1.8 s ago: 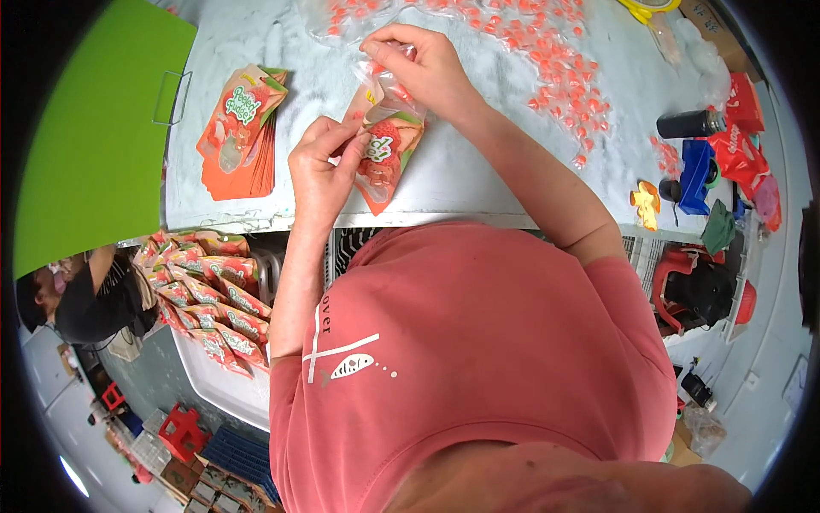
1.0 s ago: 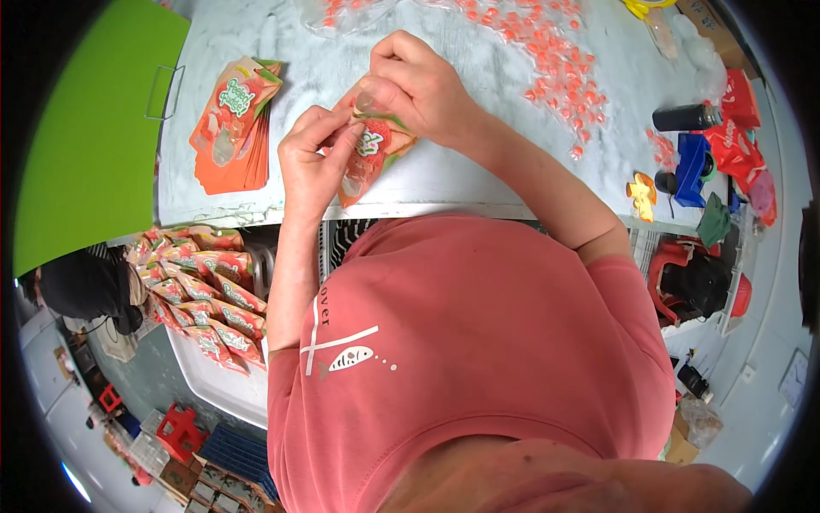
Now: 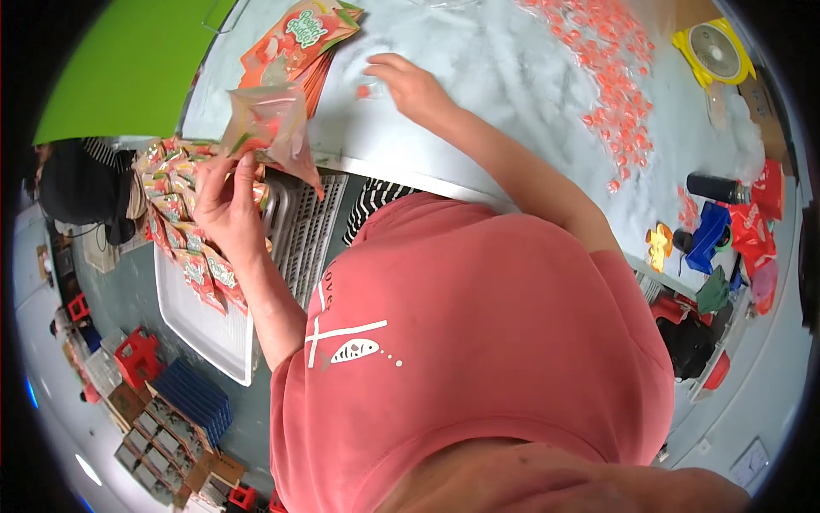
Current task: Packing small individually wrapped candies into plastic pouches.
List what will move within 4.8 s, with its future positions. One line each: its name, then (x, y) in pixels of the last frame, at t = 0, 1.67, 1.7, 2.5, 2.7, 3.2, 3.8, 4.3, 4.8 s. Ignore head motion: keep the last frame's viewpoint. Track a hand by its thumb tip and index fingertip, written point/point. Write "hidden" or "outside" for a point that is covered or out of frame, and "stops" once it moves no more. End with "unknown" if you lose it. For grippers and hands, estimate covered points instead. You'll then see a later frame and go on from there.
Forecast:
red Peeled Fudge pouch: (272, 131) (420, 156) (415, 160) (454, 175) (453, 176) (427, 153) (446, 153) (458, 170) (448, 150)
left hand: (253, 156)/(247, 147) (399, 127)/(401, 105) (401, 131)/(407, 116) (459, 159)/(466, 147) (452, 153)/(460, 144) (408, 136)/(417, 129) (413, 129)/(419, 118) (446, 136)/(451, 129) (417, 111)/(421, 105)
right hand: (388, 88)/(366, 76) (454, 155)/(442, 147) (455, 160)/(442, 152) (477, 204)/(465, 190) (479, 201)/(463, 175) (477, 181)/(461, 152) (491, 138)/(479, 117) (463, 156)/(477, 136) (487, 134)/(483, 133)

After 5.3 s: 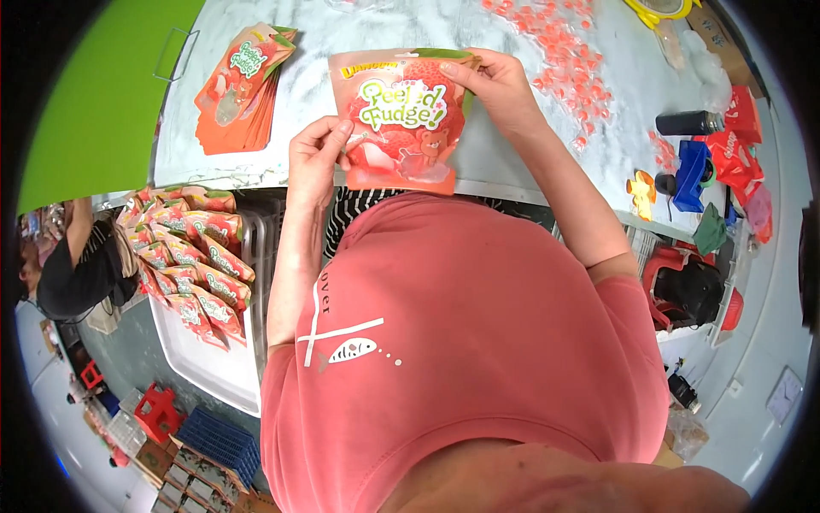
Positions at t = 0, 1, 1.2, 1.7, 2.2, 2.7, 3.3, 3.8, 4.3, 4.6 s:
red Peeled Fudge pouch: (401, 118) (367, 116) (362, 125) (378, 168) (175, 304) (167, 284) (172, 289) (170, 284) (168, 278) (167, 276)
left hand: (351, 124)/(359, 129) (313, 130)/(325, 131) (309, 138)/(322, 137) (334, 160)/(333, 158) (154, 320)/(159, 315) (149, 291)/(154, 289) (152, 282)/(155, 276) (150, 293)/(149, 295) (157, 286)/(157, 287) (156, 285)/(153, 289)
right hand: (443, 69)/(435, 71) (424, 141)/(415, 131) (423, 153)/(415, 145) (399, 127)/(389, 113) (338, 177)/(326, 169) (353, 183)/(347, 182) (360, 175)/(356, 175) stops

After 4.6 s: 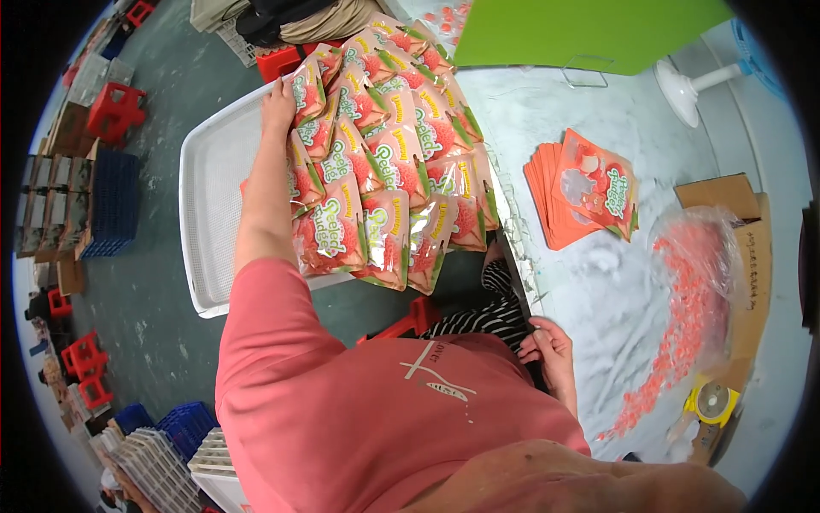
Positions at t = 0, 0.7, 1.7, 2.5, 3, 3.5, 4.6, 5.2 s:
red Peeled Fudge pouch: (306, 92) (297, 96) (295, 92) stops
red Peeled Fudge pouch: (598, 185) (598, 185) (598, 185) (598, 185) (598, 181) (611, 193) (560, 361) (543, 334)
left hand: (291, 80)/(281, 74) (281, 84)/(272, 81) (294, 115)/(275, 99) (262, 124)/(261, 119) (278, 176)/(271, 165) (291, 163)/(273, 161) (566, 361)/(550, 354) (554, 371)/(539, 359)

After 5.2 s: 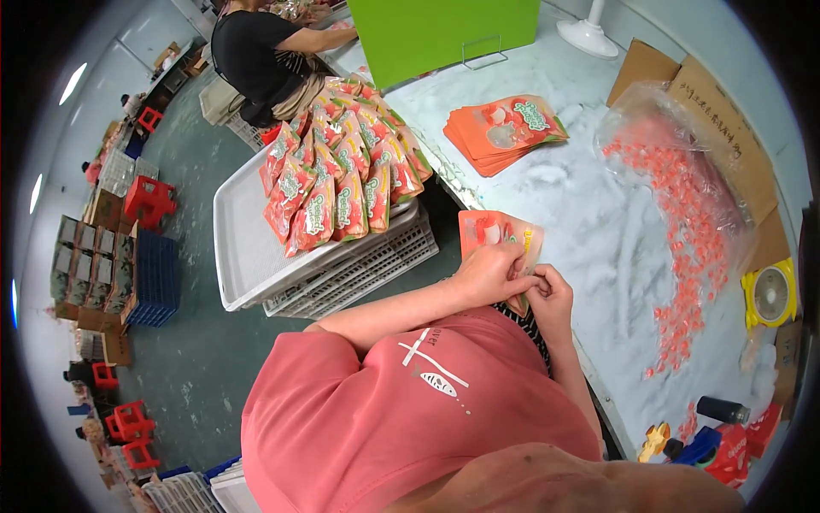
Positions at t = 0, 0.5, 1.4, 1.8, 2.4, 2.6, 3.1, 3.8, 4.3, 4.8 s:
red Peeled Fudge pouch: (504, 246) (513, 224) (534, 233) (552, 254) (557, 301) (534, 308) (518, 316) (505, 314) (504, 313) (496, 307)
left hand: (534, 281)/(512, 273) (518, 265)/(508, 269) (535, 282)/(524, 280) (550, 300)/(537, 298) (551, 338)/(577, 317) (528, 343)/(564, 316) (508, 311)/(517, 304) (495, 303)/(506, 301) (493, 308)/(508, 304) (486, 307)/(501, 307)
right hand: (526, 283)/(528, 276) (553, 269)/(557, 262) (548, 278)/(550, 258) (535, 274)/(525, 267) (560, 288)/(549, 277) (527, 320)/(515, 307) (602, 335)/(609, 321) (610, 314)/(624, 296) (605, 279)/(618, 261) (596, 239)/(604, 227)

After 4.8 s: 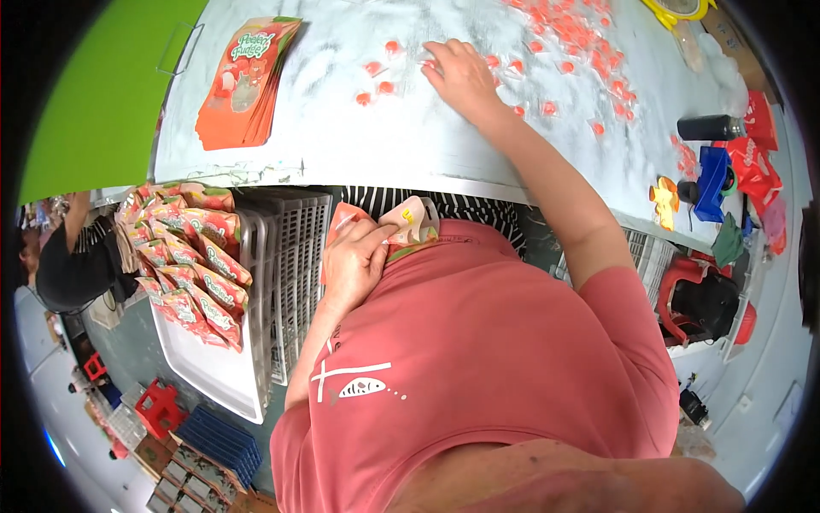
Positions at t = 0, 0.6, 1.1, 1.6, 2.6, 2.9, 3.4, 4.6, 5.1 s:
red Peeled Fudge pouch: (391, 231) (390, 227) (390, 227) (386, 229) (409, 215) (402, 222) (392, 223) stops
small bunch of wrapped red candies: (378, 77) (378, 77) (378, 77) (378, 77) (378, 77) (378, 77) (378, 77) (378, 77) (331, 89)
single wrapped red candy: hidden hidden (413, 75) (532, 89) (684, 150) hidden hidden hidden hidden
right hand: (427, 68)/(424, 51) (423, 55)/(407, 35) (420, 82)/(417, 67) (374, 72)/(368, 61) (678, 141)/(684, 138) (490, 113)/(479, 98) (397, 75)/(397, 48) (368, 99)/(360, 79) (332, 116)/(313, 97)

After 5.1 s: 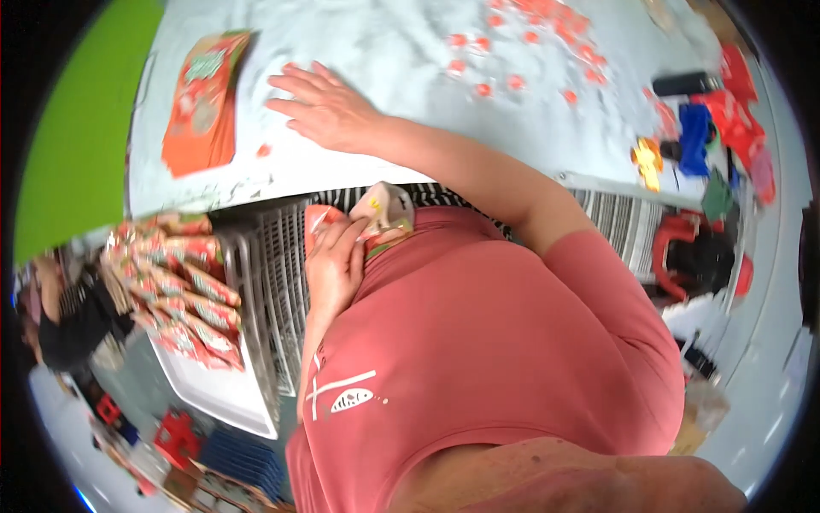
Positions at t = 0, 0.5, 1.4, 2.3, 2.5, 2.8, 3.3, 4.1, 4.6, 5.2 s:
small bunch of wrapped red candies: (292, 92) (326, 88) stops
small bunch of wrapped red candies: (482, 65) (463, 54) (428, 97) (428, 97) (428, 97) (428, 95) (412, 94) (327, 91) stops
small bunch of wrapped red candies: hidden hidden hidden hidden hidden hidden hidden (513, 3) (466, 52) (449, 63)
right hand: (296, 120)/(274, 104) (474, 50)/(454, 32) (501, 80)/(499, 57) (467, 100)/(465, 71) (435, 139)/(441, 80) (432, 139)/(442, 76) (388, 119)/(388, 67) (481, 15)/outside (485, 54)/(477, 30) (444, 59)/(430, 45)

